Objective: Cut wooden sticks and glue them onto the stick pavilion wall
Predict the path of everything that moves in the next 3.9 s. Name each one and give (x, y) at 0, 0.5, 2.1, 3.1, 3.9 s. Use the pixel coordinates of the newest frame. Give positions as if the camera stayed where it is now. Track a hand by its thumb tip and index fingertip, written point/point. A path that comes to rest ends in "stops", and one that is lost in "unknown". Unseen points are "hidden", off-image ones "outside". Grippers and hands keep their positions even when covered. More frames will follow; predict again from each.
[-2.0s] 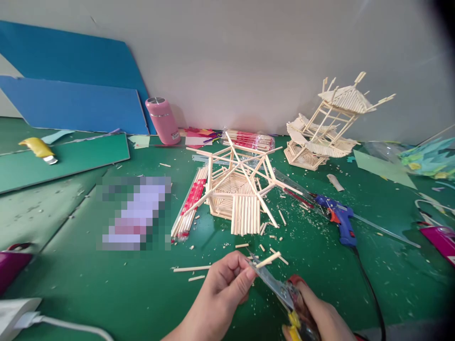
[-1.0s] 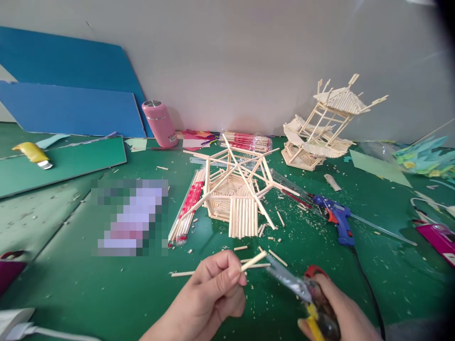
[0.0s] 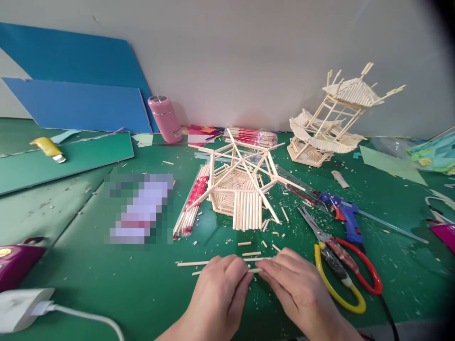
red and yellow handled scissors: (328, 246) (328, 246) (328, 246) (321, 272) (296, 291)
trimmed wooden stick: (255, 271) (251, 268) (260, 258) (260, 256) (253, 255)
left hand: (247, 274)/(248, 291) (241, 271)/(241, 290) (267, 256)/(267, 269) (263, 255)/(263, 267) (259, 257)/(265, 264)
right hand: (267, 272)/(254, 271) (260, 270)/(253, 277) (295, 256)/(284, 261) (345, 300)/(325, 271) (309, 340)/(298, 274)

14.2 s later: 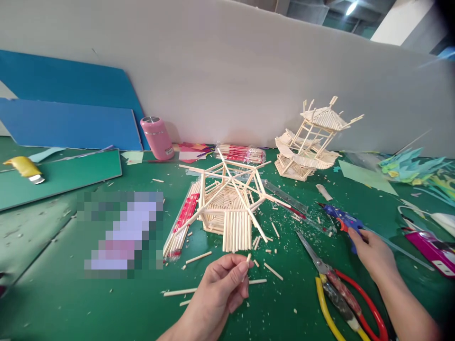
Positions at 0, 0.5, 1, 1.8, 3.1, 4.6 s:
trimmed wooden stick: (248, 260) (261, 269) (261, 262) (259, 249) (254, 238) (251, 234)
left hand: (250, 260)/(252, 268) (265, 273)/(266, 286) (263, 275)/(263, 296) (261, 262)/(266, 284) (262, 248)/(265, 280) (259, 248)/(261, 269)
right hand: (349, 230)/(352, 232) (292, 266)/(283, 261) (262, 266)/(260, 282) (258, 253)/(256, 267) (254, 242)/(255, 257) (254, 238)/(254, 253)

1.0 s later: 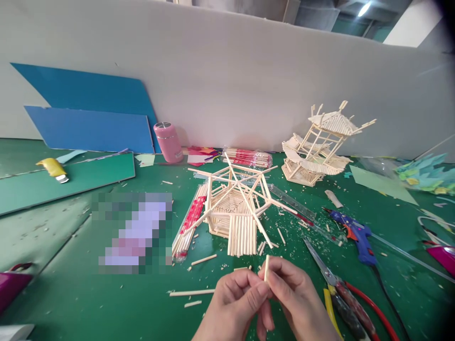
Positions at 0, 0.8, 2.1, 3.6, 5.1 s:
trimmed wooden stick: (267, 268) (264, 254) (259, 243) (257, 239) (256, 238)
left hand: (268, 281)/(268, 302) (267, 267)/(271, 290) (267, 254)/(270, 286) (265, 254)/(266, 275) (257, 253)/(263, 279)
right hand: (268, 271)/(265, 288) (264, 258)/(262, 273) (259, 247)/(260, 262) (260, 243)/(259, 258) (257, 239)/(260, 259)

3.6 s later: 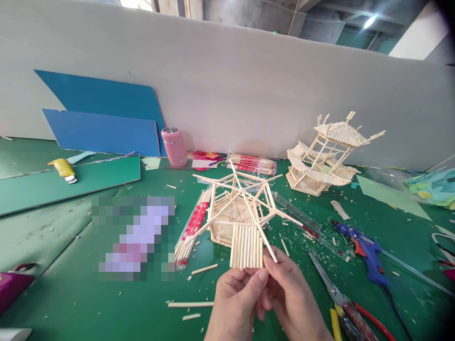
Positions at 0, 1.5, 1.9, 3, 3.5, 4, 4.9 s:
left hand: (269, 268)/(270, 292) (261, 267)/(267, 296) (260, 266)/(267, 295) (263, 267)/(267, 298) (270, 296)/(269, 290) (220, 338)/outside (204, 269)/(208, 282)
right hand: (264, 256)/(263, 273) (261, 252)/(264, 273) (261, 252)/(265, 273) (260, 249)/(264, 271) (278, 264)/(267, 267) (297, 285)/(290, 282) (285, 298)/(281, 295)

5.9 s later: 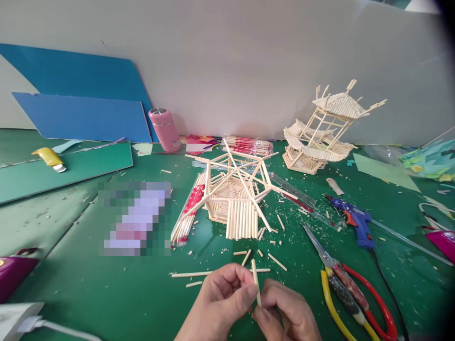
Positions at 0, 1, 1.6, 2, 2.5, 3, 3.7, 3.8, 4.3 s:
medium wooden stick offcut: (257, 283) (260, 236) (259, 238) (274, 249) (261, 257) (254, 249) (254, 249) (254, 249) hidden
short wooden stick piece: (240, 253) (240, 253) (240, 253) (240, 253) (241, 256) (265, 254) (266, 247) (264, 244) (261, 231)
left hand: (259, 284)/(255, 292) (259, 247)/(260, 244) (258, 246)/(264, 249) (230, 249)/(237, 253) (236, 259)/(237, 270) (268, 264)/(268, 278) (267, 253)/(267, 274) (267, 251)/(267, 270) (266, 240)/(269, 250)
right hand: (255, 303)/(265, 328) (260, 256)/(261, 277) (258, 259)/(258, 279) (273, 268)/(283, 292) (260, 275)/(273, 296) (270, 274)/(270, 292) (268, 256)/(265, 257) (268, 251)/(265, 255) (262, 234)/(262, 244)

